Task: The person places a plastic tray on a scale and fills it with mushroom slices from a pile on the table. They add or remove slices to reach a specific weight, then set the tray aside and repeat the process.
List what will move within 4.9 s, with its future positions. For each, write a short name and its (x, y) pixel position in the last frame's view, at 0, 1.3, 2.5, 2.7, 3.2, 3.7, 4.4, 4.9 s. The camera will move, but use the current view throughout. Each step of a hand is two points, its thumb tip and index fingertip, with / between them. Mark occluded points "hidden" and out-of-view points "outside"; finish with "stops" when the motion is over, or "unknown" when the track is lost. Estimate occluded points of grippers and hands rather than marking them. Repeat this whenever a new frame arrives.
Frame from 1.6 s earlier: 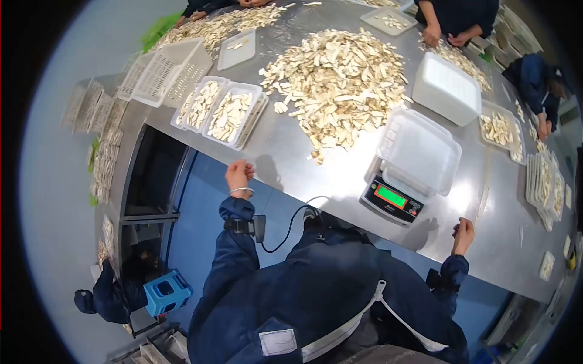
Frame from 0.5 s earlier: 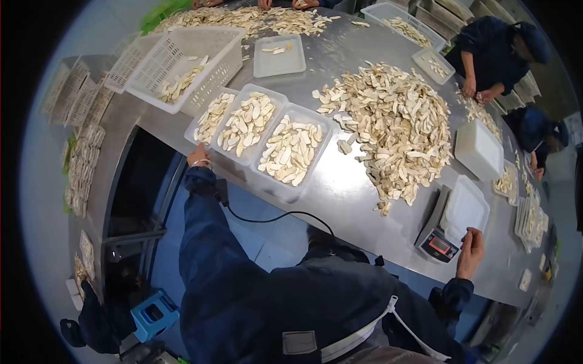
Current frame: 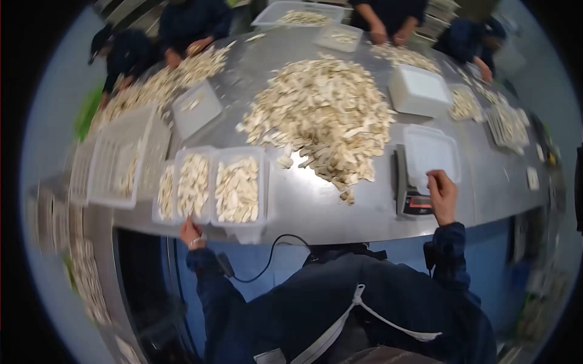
clear tray of mushroom slices: (193, 185) (442, 151) (436, 157) (430, 160) (427, 156) (414, 162) (418, 175) (420, 171)
empty clear plastic tray: (431, 157) (434, 159) (443, 86) (427, 88) stops
left hand: (187, 215)/(193, 224) (416, 150)/(413, 147) (415, 162)/(405, 155) (407, 162)/(400, 161) (404, 162)/(401, 160) (389, 166)/(385, 161) (386, 183)/(383, 182) (402, 196)/(400, 188)
right hand: (432, 177)/(430, 177) (475, 150)/(469, 152) (470, 105)/(472, 108) (459, 96)/(456, 100) (463, 163)/(461, 160) (453, 168)/(454, 164) (443, 136)/(439, 131) (447, 192)/(440, 187)

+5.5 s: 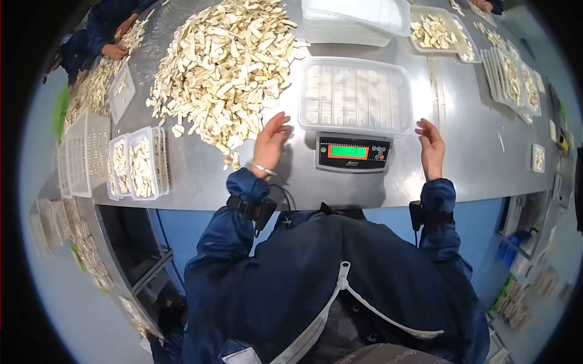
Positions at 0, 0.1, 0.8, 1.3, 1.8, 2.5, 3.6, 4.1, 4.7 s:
handful of mushroom slices: hidden hidden hidden hidden hidden hidden hidden (223, 121) (218, 106)
left hand: (281, 134)/(284, 115) (270, 138)/(276, 128) (153, 131)/(146, 121) (140, 101)/(138, 94) (155, 98)/(158, 98) (136, 106)/(142, 104) (174, 188)/(179, 185) (200, 187)/(185, 167) (213, 125)/(188, 102)
right hand: (424, 137)/(422, 121) (431, 137)/(430, 121) (264, 158)/(258, 148) (231, 169)/(230, 161) (249, 182)/(251, 175) (239, 179)/(241, 171) (236, 178)/(228, 170) (260, 167)/(267, 138) (235, 108)/(260, 79)

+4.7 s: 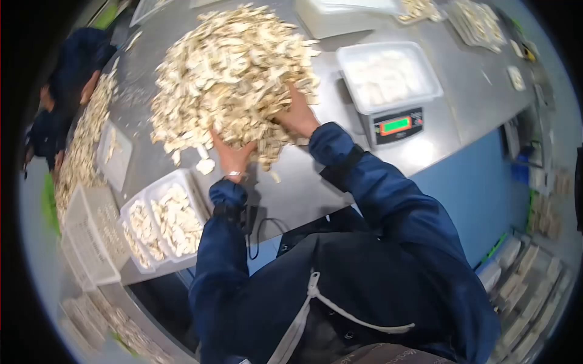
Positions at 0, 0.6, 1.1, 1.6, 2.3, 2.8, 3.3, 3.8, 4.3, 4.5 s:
handful of mushroom slices: (258, 118) (247, 117) (241, 129) (394, 53) (420, 72) (420, 72) (403, 72) (386, 74) stops
single mushroom slice: hidden hidden hidden hidden hidden hidden hidden hidden (267, 114) (344, 70)
left hand: (254, 143)/(212, 128) (258, 136)/(230, 114) (252, 148)/(221, 125) (395, 75)/(368, 35) (387, 69)/(385, 56) (397, 110)/(394, 103) (401, 100)/(400, 93) (271, 122)/(267, 115) (277, 122)/(272, 114) (344, 81)/(329, 74)
right hand: (277, 116)/(292, 81) (264, 132)/(256, 101) (264, 140)/(247, 111) (409, 72)/(404, 38) (458, 77)/(446, 63) (497, 73)/(494, 68) (439, 77)/(436, 65) (456, 95)/(452, 86) (460, 101)/(457, 93) (461, 98)/(458, 91)

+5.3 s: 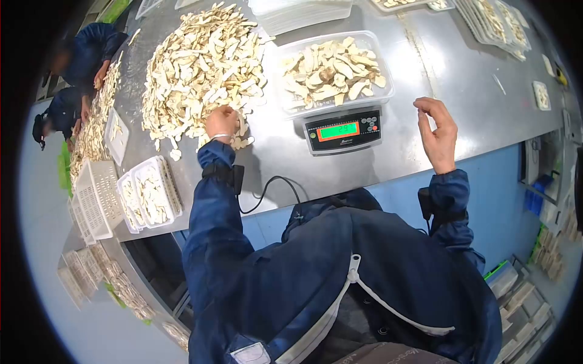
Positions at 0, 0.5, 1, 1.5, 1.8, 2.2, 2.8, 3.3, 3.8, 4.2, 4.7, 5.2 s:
left hand: (234, 112)/(231, 112) (230, 110)/(229, 110) (234, 138)/(235, 139) (237, 114)/(229, 100) (315, 89)/(312, 62) (314, 89)/(309, 73) (301, 81)/(298, 76) (334, 102)/(324, 62) (318, 94)/(308, 72) (279, 91)/(269, 78) (275, 96)/(267, 84) (280, 95)/(277, 79)
right hand: (424, 112)/(420, 104) (421, 110)/(416, 102) (429, 109)/(425, 105) (427, 129)/(431, 105) (372, 105)/(366, 71) (369, 86)/(365, 61) (365, 82)/(365, 57) (372, 98)/(364, 75) (387, 87)/(381, 68) (390, 70)/(388, 66) (390, 75)/(389, 69) (394, 87)/(391, 87)

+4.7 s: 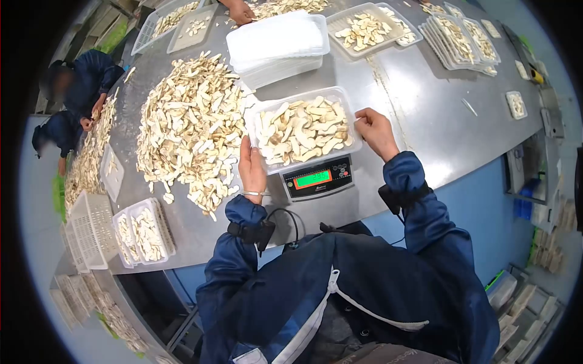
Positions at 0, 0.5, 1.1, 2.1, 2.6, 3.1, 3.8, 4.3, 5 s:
clear plastic weighing tray: (303, 129) (309, 136) (432, 91) (419, 48) stops
handful of mushroom slices: (303, 129) (308, 135) (431, 91) (419, 48) stops
clear tray of mushroom slices: (489, 70) (489, 70) (489, 70) (489, 70) (489, 70) (489, 70) (486, 60) (491, 77) (473, 94)
left hand: (255, 151)/(248, 138) (259, 151)/(256, 136) (291, 118)/(292, 107) (305, 114)/(298, 110) (379, 122)/(380, 116) (441, 128)/(437, 112) (448, 98)/(436, 91) (444, 96)/(433, 89) (419, 85)/(409, 79)
right hand: (355, 124)/(355, 118) (359, 135)/(356, 135) (453, 125)/(453, 125) (439, 87)/(436, 87) (464, 149)/(462, 147) (501, 129)/(497, 126) (485, 73)/(481, 72) (494, 97)/(493, 98) (493, 122)/(491, 122)

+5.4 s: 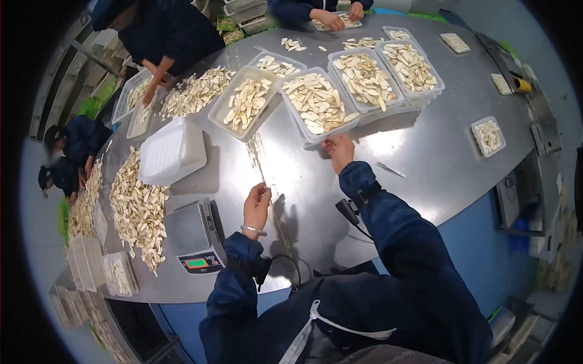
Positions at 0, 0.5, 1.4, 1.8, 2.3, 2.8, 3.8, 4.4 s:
clear tray of mushroom slices: (318, 103) (318, 105) (325, 107) (331, 106) (343, 113) stops
stack of filled clear trays: (364, 79) (364, 79) (375, 86) (378, 87) (390, 97) stops
stack of filled clear trays: (411, 67) (411, 67) (422, 74) (425, 82) (435, 94) stops
clear tray of neatly arranged white slices: (488, 136) (488, 136) (488, 136) (488, 136) (488, 136) (488, 136) (487, 134) (502, 151)
left hand: (269, 191)/(266, 184) (289, 142)/(280, 140) (311, 112)/(300, 113) (317, 113)/(305, 112) (326, 121)/(318, 121) (291, 153)/(302, 154) (292, 147)/(293, 154) (314, 126)/(311, 133)
right hand: (330, 137)/(330, 137) (436, 122)/(432, 121) (435, 78)/(427, 77) (445, 103)/(443, 102) (456, 98)/(445, 99) (454, 165)/(450, 163) (485, 152)/(483, 154) (510, 184)/(510, 183)

